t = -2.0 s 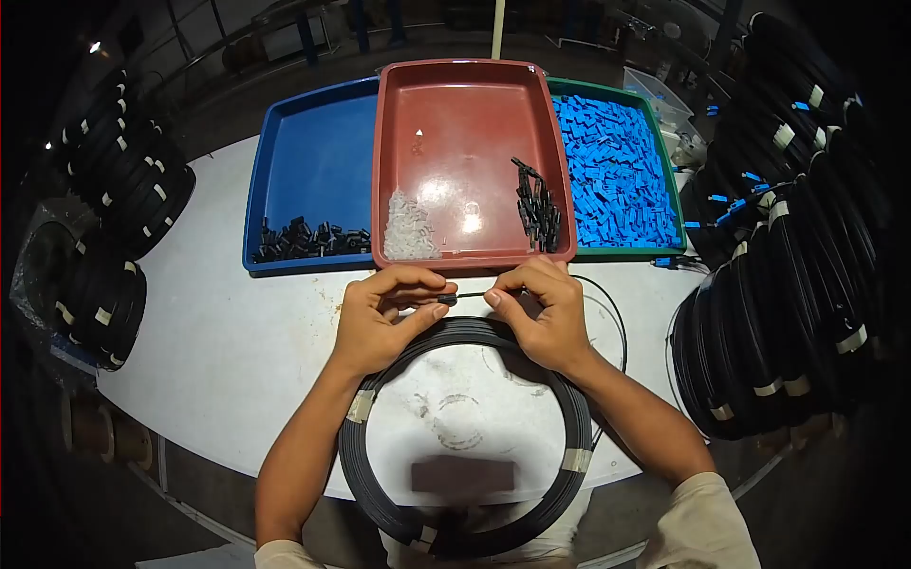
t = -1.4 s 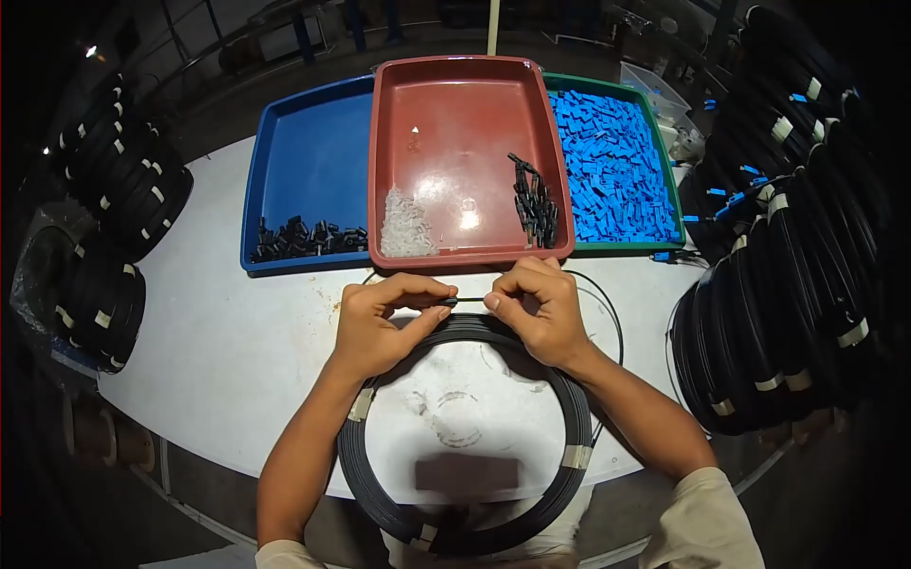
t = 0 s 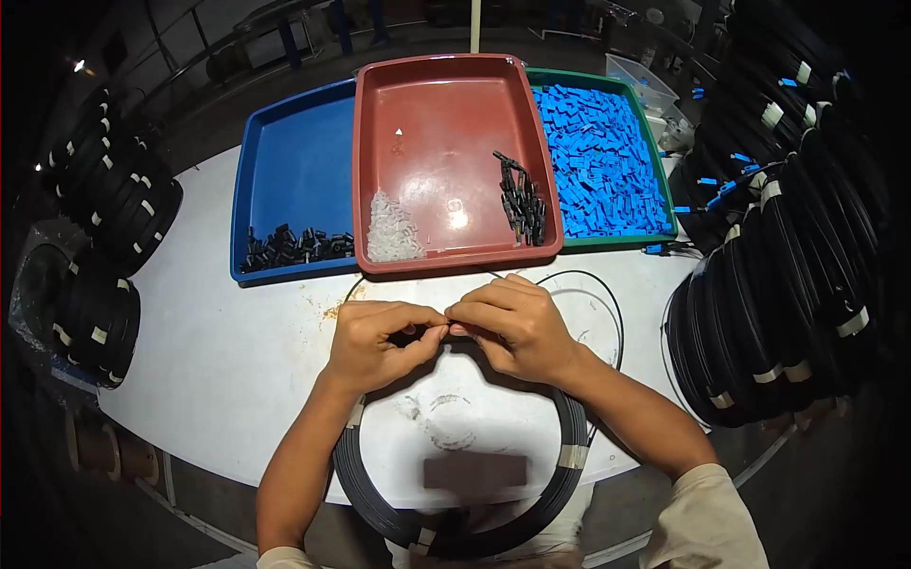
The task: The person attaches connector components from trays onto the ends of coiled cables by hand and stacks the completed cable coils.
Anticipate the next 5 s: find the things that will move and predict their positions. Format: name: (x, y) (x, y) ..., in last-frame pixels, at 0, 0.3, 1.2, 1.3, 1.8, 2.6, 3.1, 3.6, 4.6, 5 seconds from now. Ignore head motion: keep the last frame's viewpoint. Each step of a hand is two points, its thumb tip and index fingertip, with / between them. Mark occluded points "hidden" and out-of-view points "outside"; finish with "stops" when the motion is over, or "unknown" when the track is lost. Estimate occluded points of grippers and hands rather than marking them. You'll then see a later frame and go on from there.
coiled black cable with tape bands: (460, 442) (460, 441) (471, 432) (470, 430) (476, 402) (474, 401) (477, 399) (477, 399) (458, 445) (455, 446)
left hand: (440, 326)/(439, 317) (440, 327)/(437, 319) (446, 256)/(461, 243) (469, 240)/(486, 226) (530, 237)/(536, 210) (525, 219)/(535, 208) (501, 198)/(520, 184) (508, 212)/(520, 199) (435, 302)/(429, 264) (438, 317)/(438, 275)
right hand: (458, 333)/(457, 314) (462, 331)/(456, 315) (464, 331)/(458, 319) (465, 330)/(460, 321) (473, 334)/(461, 317) (470, 334)/(460, 318) (472, 333)/(467, 323) (470, 332)/(460, 315) (469, 313)/(463, 302) (465, 325)/(458, 314)

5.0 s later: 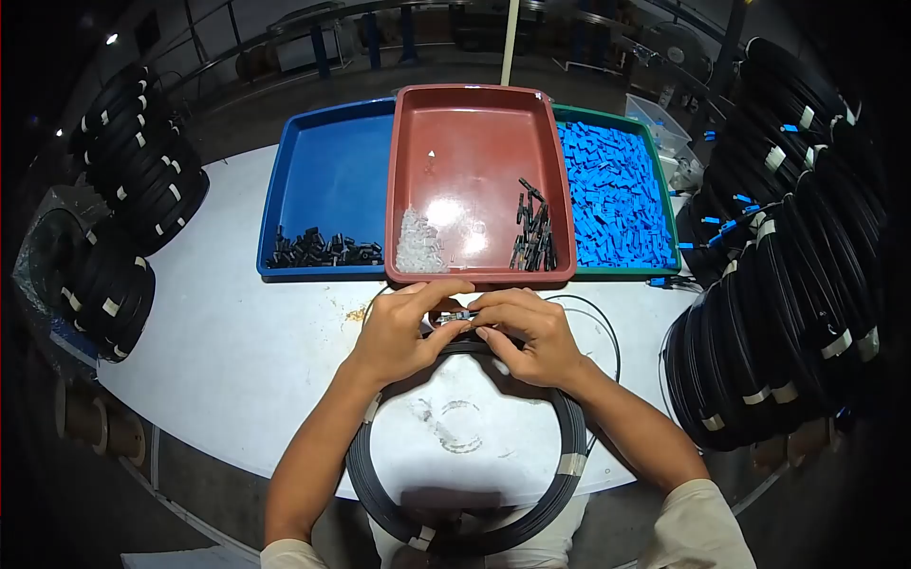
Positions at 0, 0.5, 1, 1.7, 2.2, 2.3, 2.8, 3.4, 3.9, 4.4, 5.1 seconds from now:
left hand: (460, 326)/(464, 287) (456, 316)/(462, 286) (458, 321)/(466, 296) (452, 323)/(446, 302) (455, 324)/(449, 305) (454, 325)/(450, 308) (461, 330)/(461, 313) (462, 332)/(462, 318) (455, 320)/(453, 306) (471, 333)/(468, 318) (463, 325)/(459, 307)
right hand: (484, 335)/(479, 324) (487, 328)/(482, 315) (489, 326)/(478, 315) (493, 320)/(488, 311) (484, 326)/(483, 314) (483, 327)/(484, 315) (482, 331)/(485, 321) (482, 330)/(482, 321) (502, 318)/(501, 304) (501, 330)/(491, 313) (486, 326)/(489, 309)

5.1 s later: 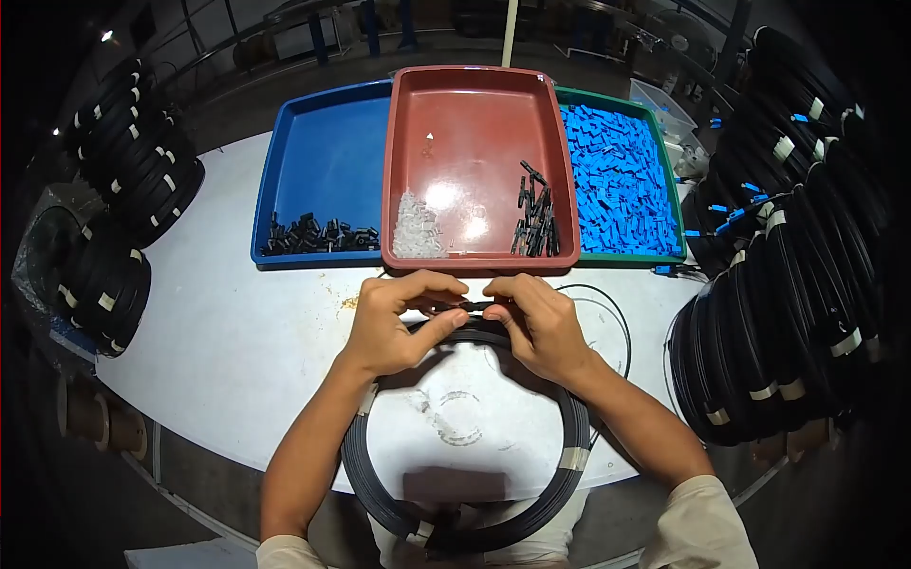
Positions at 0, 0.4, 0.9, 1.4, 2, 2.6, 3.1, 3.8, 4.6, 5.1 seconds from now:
long black connector body: (455, 306) (474, 314) (475, 315) (475, 315) (469, 310) (472, 309) hidden hidden (466, 309) (464, 316)
left hand: (462, 313)/(458, 294) (460, 313)/(464, 308) (461, 332)/(475, 320) (467, 313)/(469, 307) (462, 317)/(464, 303) (462, 319)/(465, 306) (466, 330)/(473, 317) (462, 335)/(476, 323) (458, 316)/(452, 282) (457, 319)/(453, 293)
right hand: (486, 314)/(489, 296) (501, 321)/(498, 307) (493, 321)/(497, 312) (492, 324)/(497, 309) (485, 317)/(493, 302) (483, 318)/(488, 305) (483, 333)/(486, 316) (491, 323)/(494, 315) (505, 328)/(484, 308) (501, 334)/(476, 315)

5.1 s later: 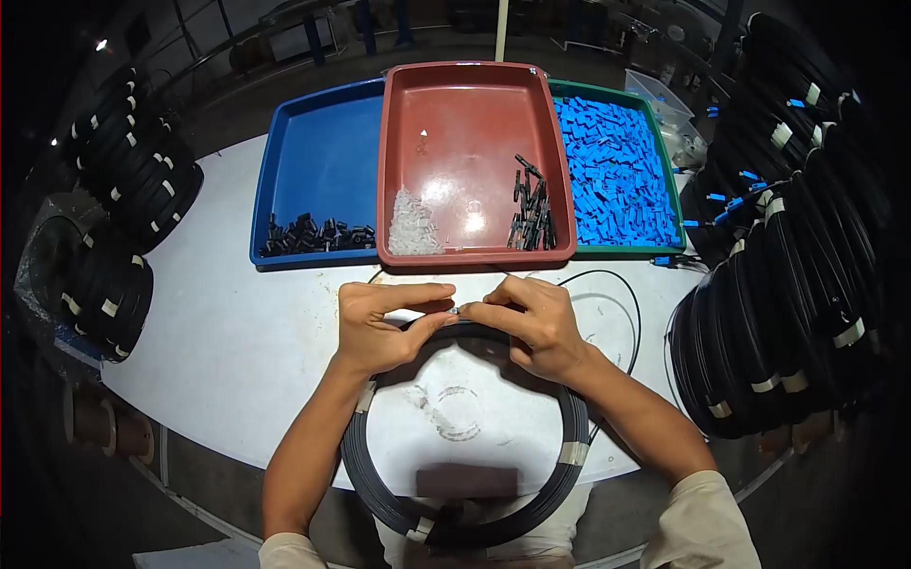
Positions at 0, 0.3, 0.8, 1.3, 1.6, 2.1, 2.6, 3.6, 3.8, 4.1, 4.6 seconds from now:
coiled black cable with tape bands: (464, 432) (464, 432) (469, 433) (469, 425) (464, 405) (459, 386) (454, 386) (457, 386) (458, 387) (458, 390) (459, 395)
long black connector body: (458, 312) (455, 310) (462, 302) (471, 292) (468, 293) (468, 297) stops
left hand: (452, 315)/(446, 289) (448, 315)/(446, 298) (424, 291)/(421, 263) (439, 230)/(439, 214) (443, 240)/(439, 232) (405, 221)/(430, 218) (411, 226)/(425, 225) (409, 211)/(421, 211) (410, 214)/(419, 211) (408, 218)/(412, 209) (470, 230)/(466, 222)
right hand: (497, 328)/(470, 310) (492, 327)/(469, 312) (500, 318)/(475, 303) (506, 306)/(486, 290) (507, 306)/(483, 288) (500, 311)/(484, 291) (507, 308)/(482, 291) (506, 310)/(483, 294) (506, 311)/(483, 295) (504, 313)/(483, 295) (493, 319)/(481, 295)

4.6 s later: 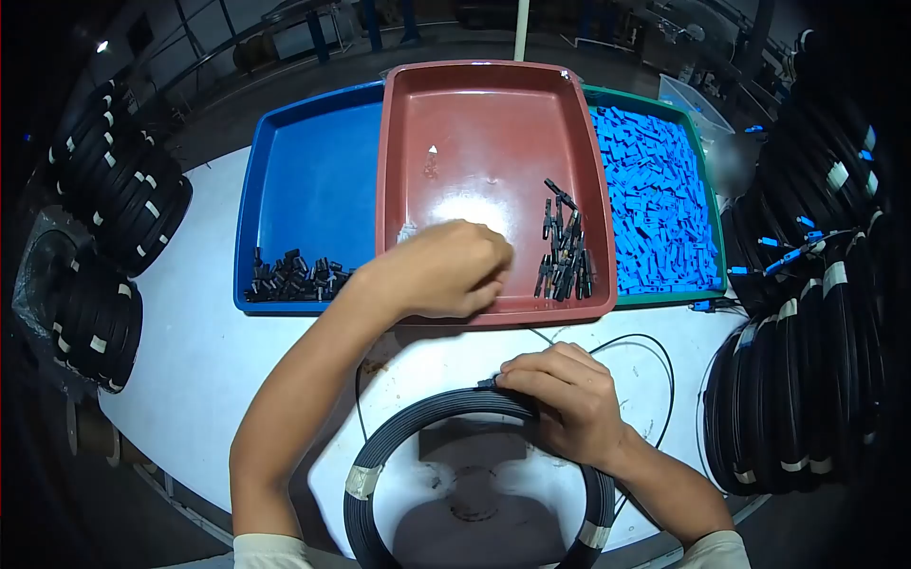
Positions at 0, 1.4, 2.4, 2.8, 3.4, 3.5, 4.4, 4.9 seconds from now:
coiled black cable with tape bands: (478, 494) (479, 530) (481, 527) (481, 529) (482, 529) (481, 528) (493, 529) (515, 508)
short black connector boot: hidden hidden (529, 379) (511, 400) (510, 409) (509, 409) hidden hidden
long black connector body: (488, 383) (497, 380) (499, 383) (490, 407) (490, 413) (489, 412) (477, 406) (480, 403)
left hand: (492, 284)/(487, 272) (464, 387)/(458, 368) (466, 391)/(463, 379) (471, 413)/(474, 393) (475, 419)/(473, 404) (475, 417)/(472, 403) (471, 414)/(459, 391) (522, 328)/(500, 298)
right hand: (519, 400)/(507, 379) (535, 387)/(520, 380) (524, 381)/(522, 365) (519, 398)/(520, 391) (518, 407)/(520, 404) (520, 407)/(521, 404) (501, 412)/(497, 397) (498, 407)/(491, 393)

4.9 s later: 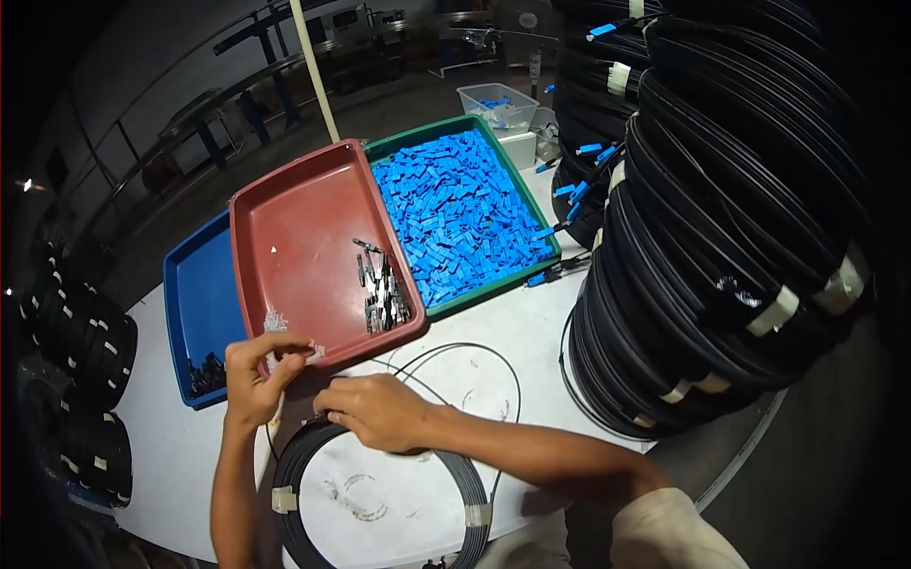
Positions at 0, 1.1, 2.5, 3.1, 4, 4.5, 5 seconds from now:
coiled black cable with tape bands: (380, 498) (394, 458) (359, 518) stops
blue connector housing: hidden hidden (276, 407) (301, 423) hidden hidden hidden
left hand: (306, 358)/(301, 343) (472, 258)/(489, 254) (284, 411)/(286, 397) (300, 429)/(297, 419) (308, 432)/(307, 422) (312, 434)/(312, 425) (313, 439)/(311, 428)
right hand: (332, 419)/(324, 411) (349, 421)/(326, 408) (338, 414)/(319, 407) (348, 428)/(315, 422) (343, 442)/(321, 430) stops

